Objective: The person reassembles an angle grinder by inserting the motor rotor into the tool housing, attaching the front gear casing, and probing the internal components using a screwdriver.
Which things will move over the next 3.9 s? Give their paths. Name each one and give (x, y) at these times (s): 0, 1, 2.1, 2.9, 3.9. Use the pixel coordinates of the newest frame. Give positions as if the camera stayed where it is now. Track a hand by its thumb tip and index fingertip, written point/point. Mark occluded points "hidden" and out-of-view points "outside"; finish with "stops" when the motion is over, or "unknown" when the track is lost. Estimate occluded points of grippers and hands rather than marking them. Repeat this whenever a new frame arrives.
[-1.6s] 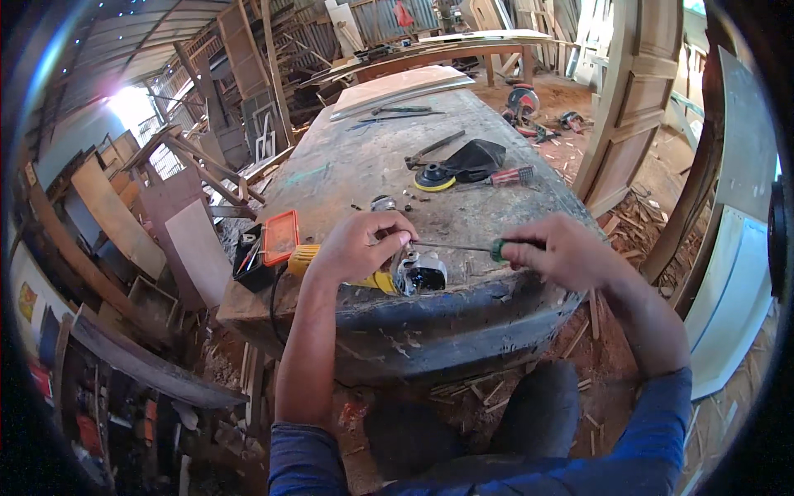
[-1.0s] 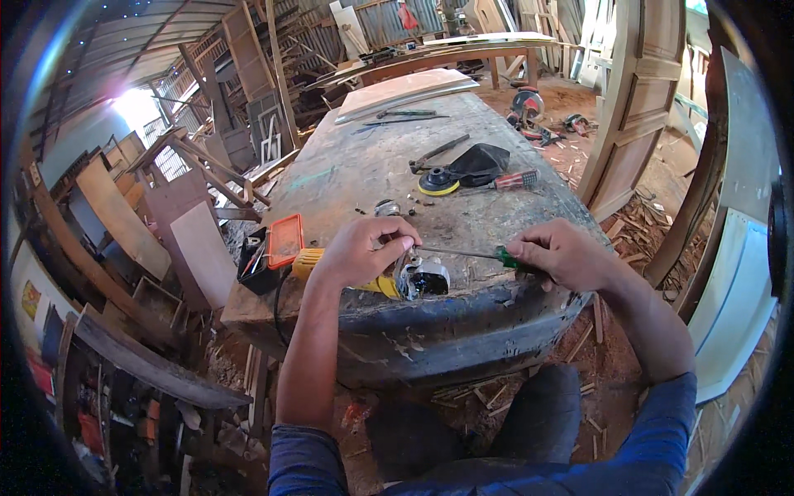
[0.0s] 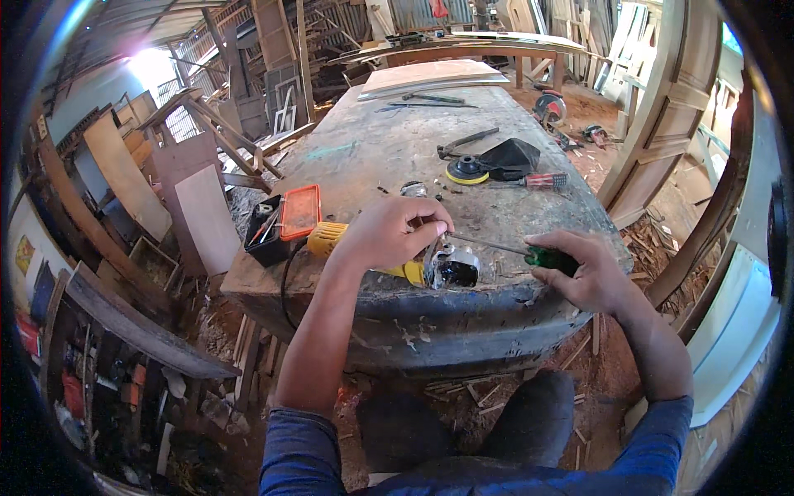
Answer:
right hand: (539, 280)/(531, 240) (539, 276)/(535, 246) (546, 297)/(528, 261) (532, 280)/(509, 249) (537, 289)/(527, 250)

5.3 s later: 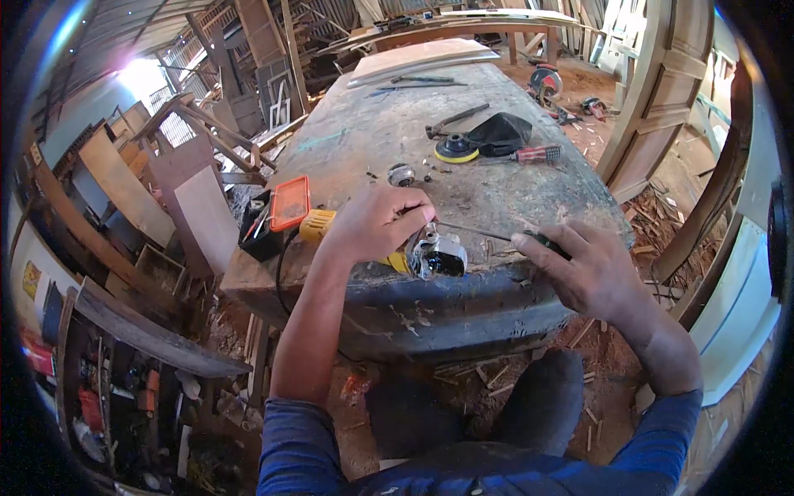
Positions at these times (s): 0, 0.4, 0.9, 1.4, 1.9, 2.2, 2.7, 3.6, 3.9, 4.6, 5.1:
yellow angle grinder: (386, 248) (385, 247) (383, 249) (368, 260) (366, 275) (369, 275) (373, 268) (383, 248) (383, 246) (385, 251) (383, 255)
green-handled screwdriver: (510, 239) (512, 233) (511, 239) (539, 171) (535, 179) (544, 177) (547, 174) (510, 262) (509, 260) (509, 267) (507, 286)
left hand: (429, 213)/(427, 215) (426, 213)/(421, 215) (424, 214)/(422, 215) (390, 250)/(403, 230) (376, 286)/(387, 247) (384, 289)/(387, 248) (381, 271)/(392, 243) (400, 217)/(409, 227) (403, 217)/(412, 226) (410, 227)/(422, 233) (400, 242)/(419, 237)
right hand: (542, 271)/(525, 235) (533, 247)/(517, 229) (526, 248)/(511, 237) (551, 192)/(544, 175) (548, 197)/(545, 180) (553, 195)/(549, 172) (558, 200)/(558, 171) (547, 289)/(539, 249) (548, 290)/(536, 250) (546, 298)/(517, 261) (527, 307)/(523, 274)

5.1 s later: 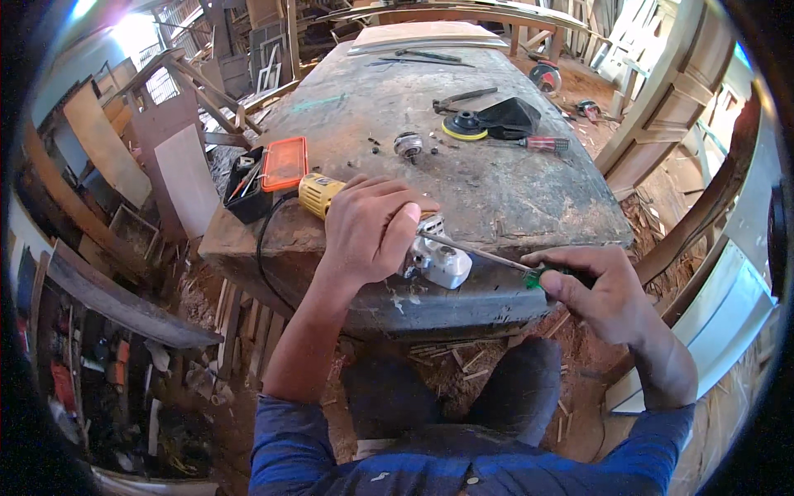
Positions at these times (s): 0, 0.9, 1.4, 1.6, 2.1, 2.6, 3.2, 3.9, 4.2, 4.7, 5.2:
yellow angle grinder: (382, 226) (383, 226) (382, 226) (390, 220) (387, 202) (392, 192) (396, 184) (390, 199) stops
green-handled screwdriver: (519, 268) (526, 255) (519, 248) (528, 247) (570, 179) (548, 167) stops
round metal gear and spindle assembly: (408, 145) (408, 145) (408, 145) (408, 145) (408, 145) (408, 145) (408, 145) (408, 145) (408, 145) (411, 149) (427, 122)
left hand: (413, 211)/(428, 208) (410, 207)/(424, 205) (415, 204)/(428, 202) (420, 197)/(430, 200) (411, 162)/(416, 178) (426, 146)/(420, 169) (443, 152)/(419, 164) (397, 121)/(370, 134) (422, 139)/(376, 150) (422, 137)/(384, 143) (429, 139)/(396, 99)
right hand: (539, 290)/(534, 257) (548, 284)/(543, 248) (547, 283)/(536, 250) (542, 277)/(540, 249) (577, 203)/(578, 179) (560, 184)/(561, 165) (561, 176)/(567, 169) (577, 170)/(579, 168) stops

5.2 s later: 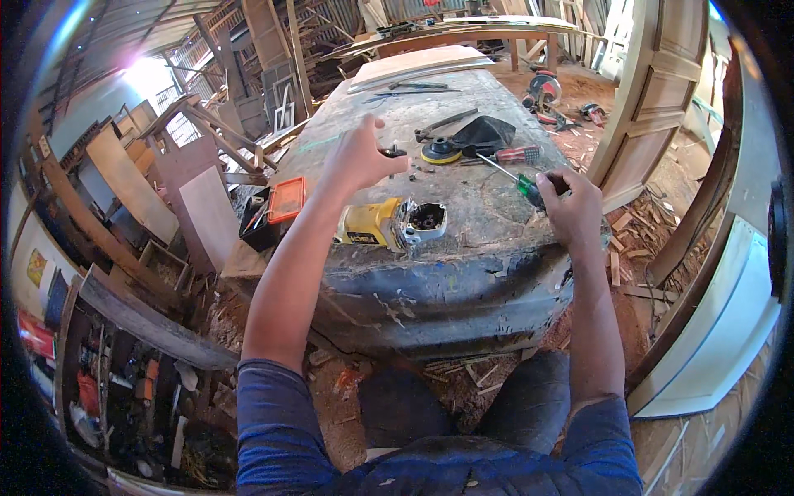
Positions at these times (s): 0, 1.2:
round metal gear and spindle assembly: (391, 155) (399, 169)
left hand: (406, 168)/(376, 136) (435, 184)/(413, 122)
right hand: (542, 176)/(550, 178) (439, 161)/(428, 156)

